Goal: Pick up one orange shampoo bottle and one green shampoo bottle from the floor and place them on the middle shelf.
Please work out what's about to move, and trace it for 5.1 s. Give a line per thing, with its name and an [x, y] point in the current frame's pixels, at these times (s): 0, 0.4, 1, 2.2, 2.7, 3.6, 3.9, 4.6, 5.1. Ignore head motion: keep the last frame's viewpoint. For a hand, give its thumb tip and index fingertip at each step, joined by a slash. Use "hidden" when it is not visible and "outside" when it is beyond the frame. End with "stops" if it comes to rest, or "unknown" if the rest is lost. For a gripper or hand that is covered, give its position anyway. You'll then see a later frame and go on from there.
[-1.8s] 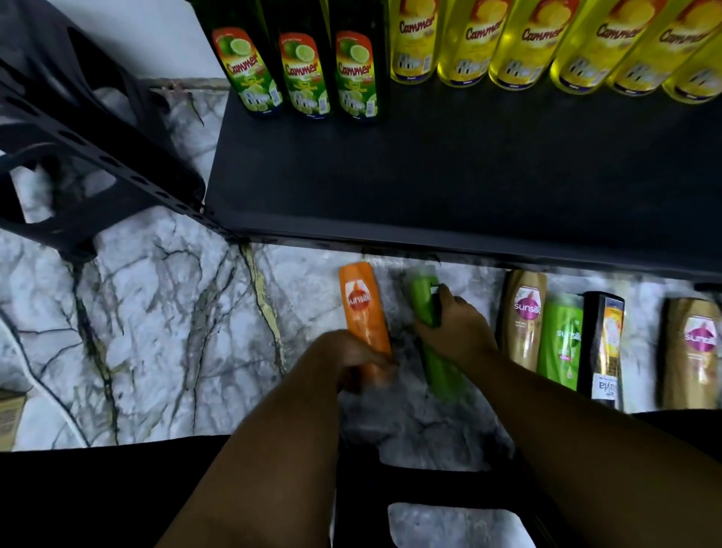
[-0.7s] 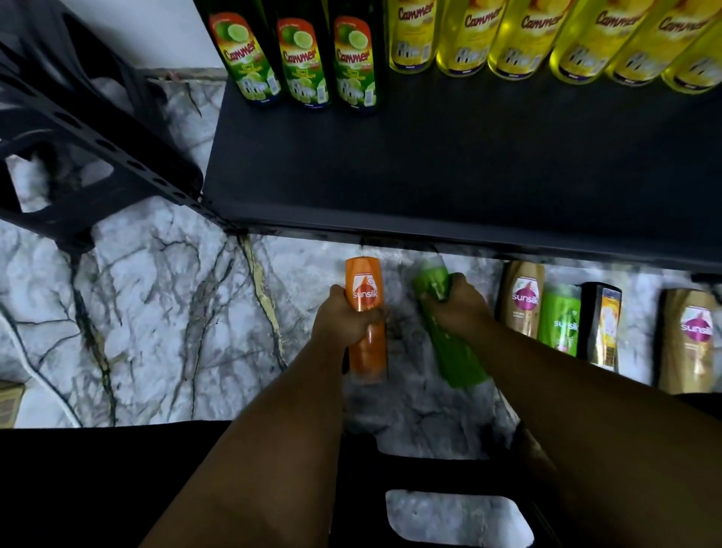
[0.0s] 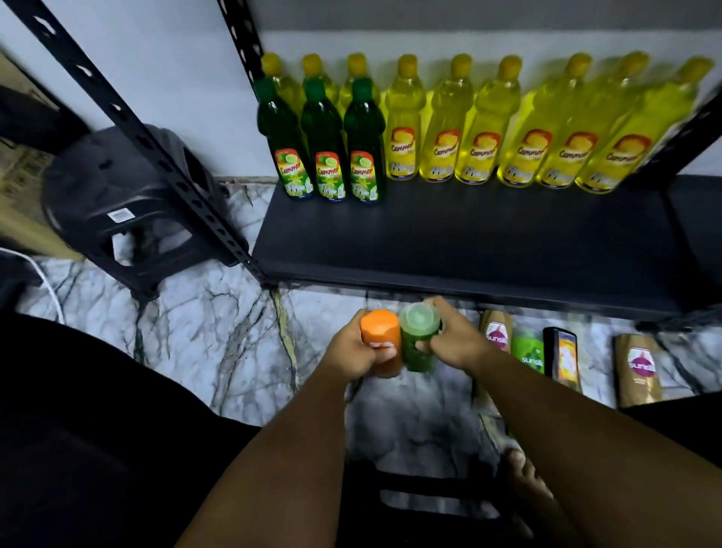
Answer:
orange Sunsilk bottle: [382, 341] [389, 354] [468, 5] hidden hidden outside outside outside outside
green Sunsilk bottle: [419, 337] [428, 351] [577, 50] hidden hidden hidden hidden hidden hidden
left hand: [393, 356]/[385, 326] [396, 360]/[392, 336] outside unknown
right hand: [421, 348]/[416, 316] [422, 353]/[430, 326] outside unknown

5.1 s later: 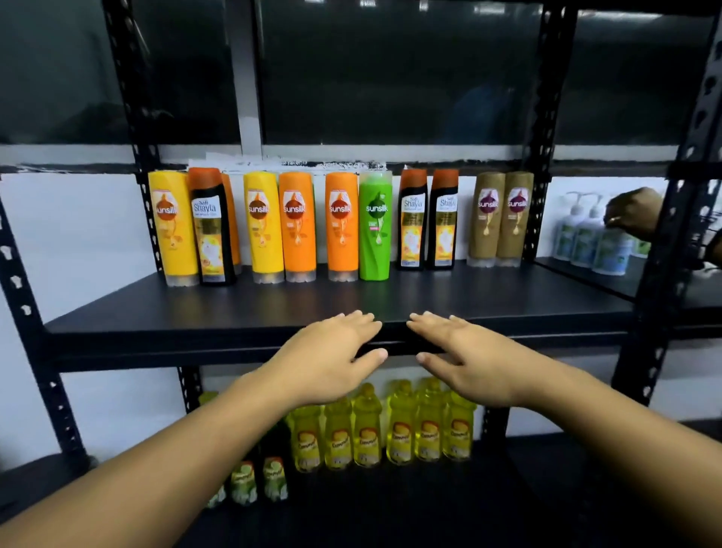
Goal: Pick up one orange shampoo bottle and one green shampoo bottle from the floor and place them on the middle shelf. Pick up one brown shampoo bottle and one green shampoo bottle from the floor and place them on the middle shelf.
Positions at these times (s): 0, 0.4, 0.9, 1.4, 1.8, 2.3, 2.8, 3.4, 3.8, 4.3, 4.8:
brown Sunsilk bottle: hidden outside outside outside outside outside outside outside outside outside [365, 445]
green Sunsilk bottle: hidden outside outside outside outside outside outside outside outside outside [411, 443]
left hand: [385, 347]/[383, 311] [437, 514]/[427, 474] outside outside outside outside outside outside outside [355, 531]/[346, 512] [375, 397]/[368, 379]
right hand: [418, 351]/[406, 313] [471, 525]/[461, 477] outside outside outside outside outside outside outside [380, 544]/[386, 520] [412, 402]/[419, 379]

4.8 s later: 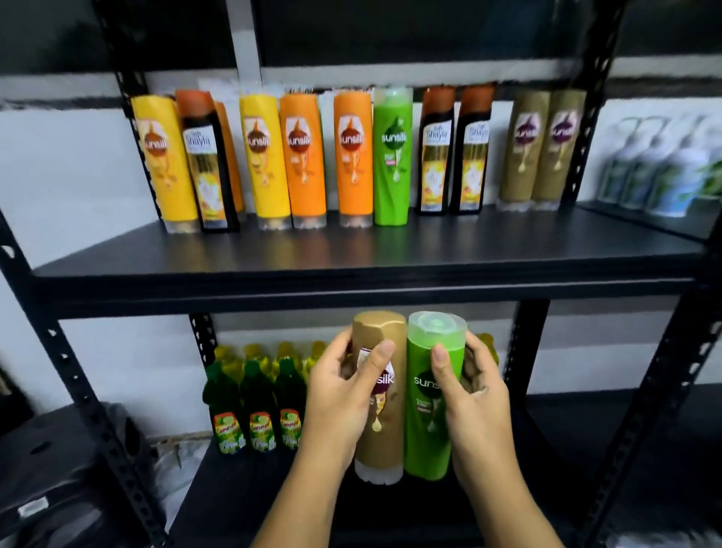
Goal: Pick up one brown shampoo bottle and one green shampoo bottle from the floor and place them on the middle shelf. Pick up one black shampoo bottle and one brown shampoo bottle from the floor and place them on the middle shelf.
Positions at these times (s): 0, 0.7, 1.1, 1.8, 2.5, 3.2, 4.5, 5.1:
brown Sunsilk bottle: [379, 397] [438, 157] [441, 168] [448, 167] [441, 163] [440, 163] [443, 214] hidden
green Sunsilk bottle: [432, 395] [504, 164] [501, 159] [490, 162] [485, 159] [478, 159] [479, 214] hidden
left hand: [391, 346]/[383, 326] [472, 40]/[453, 58] [466, 99]/[441, 95] [459, 205]/[436, 183] [444, 202]/[423, 193] [440, 212]/[417, 192] [500, 528]/[487, 497] outside
right hand: [433, 351]/[442, 327] [527, 47]/[506, 72] [500, 100]/[504, 83] [473, 199]/[488, 180] [484, 210]/[493, 183] [477, 216]/[491, 197] [528, 512]/[518, 483] outside

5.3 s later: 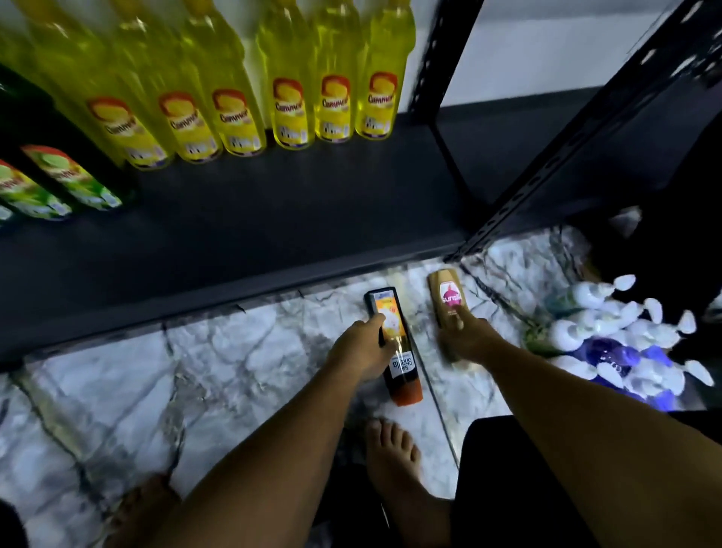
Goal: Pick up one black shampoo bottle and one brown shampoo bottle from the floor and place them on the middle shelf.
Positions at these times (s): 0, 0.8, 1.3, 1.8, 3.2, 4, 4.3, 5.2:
black Shayla bottle: [394, 345] [335, 354] [273, 418] [228, 414] [211, 424] outside hidden hidden
brown Sunsilk bottle: [452, 315] [368, 342] [311, 396] [277, 376] [262, 406] [72, 128] hidden hidden
left hand: [395, 340]/[384, 315] [343, 346]/[324, 332] [295, 421]/[263, 391] [248, 430]/[225, 384] [226, 441]/[223, 403] outside unknown
right hand: [442, 328]/[456, 304] [357, 348]/[371, 316] [289, 397]/[320, 372] [264, 397]/[282, 360] [269, 415]/[260, 385] outside unknown

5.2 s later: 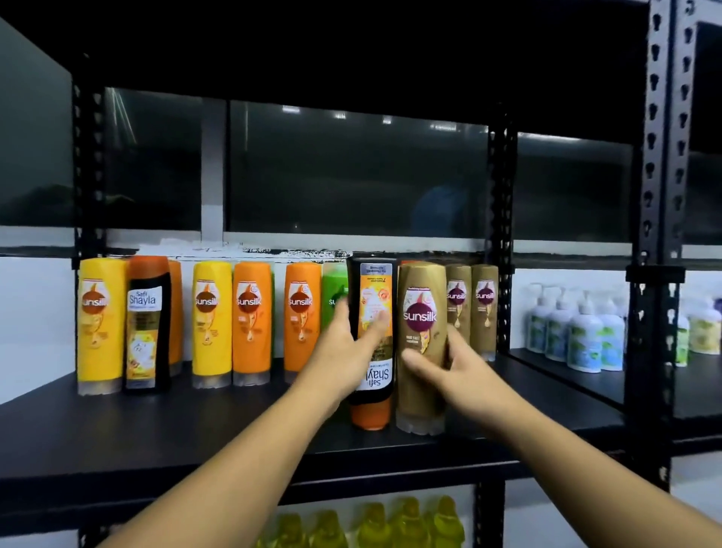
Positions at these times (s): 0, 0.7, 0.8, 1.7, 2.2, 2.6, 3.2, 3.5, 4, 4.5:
black Shayla bottle: [371, 342] [387, 343] [402, 343] [472, 322] [466, 319] stops
brown Sunsilk bottle: [422, 348] [439, 348] [451, 346] [502, 323] [497, 322] stops
left hand: [393, 309]/[361, 293] [401, 396]/[391, 355] [421, 392]/[407, 353] [483, 358]/[462, 346] [478, 351]/[455, 341] [468, 356]/[451, 346] [472, 366]/[452, 355] [477, 404]/[458, 392] [348, 422]/[339, 402] [310, 421]/[299, 399]
right hand: [405, 354]/[412, 326] [429, 391]/[433, 353] [442, 389]/[446, 352] [496, 358]/[501, 343] [498, 358]/[508, 335] [498, 359]/[511, 335] [500, 366]/[512, 356] [485, 395]/[477, 388] [377, 428]/[370, 405] [322, 417]/[333, 402]

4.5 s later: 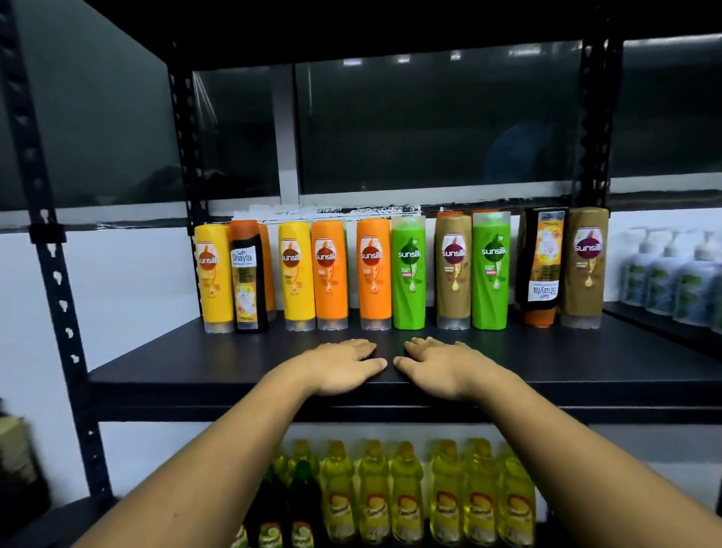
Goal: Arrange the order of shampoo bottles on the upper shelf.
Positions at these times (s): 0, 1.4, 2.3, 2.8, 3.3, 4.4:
left hand: [385, 358]/[374, 341] [382, 358]/[375, 341] [321, 252]/[334, 259] [384, 232]/[372, 243] [330, 203]/[334, 215] [361, 4]/[344, 60]
right hand: [396, 355]/[405, 345] [401, 357]/[409, 342] [384, 232]/[399, 249] [440, 211]/[433, 226] [370, 183]/[380, 196] outside/[394, 46]

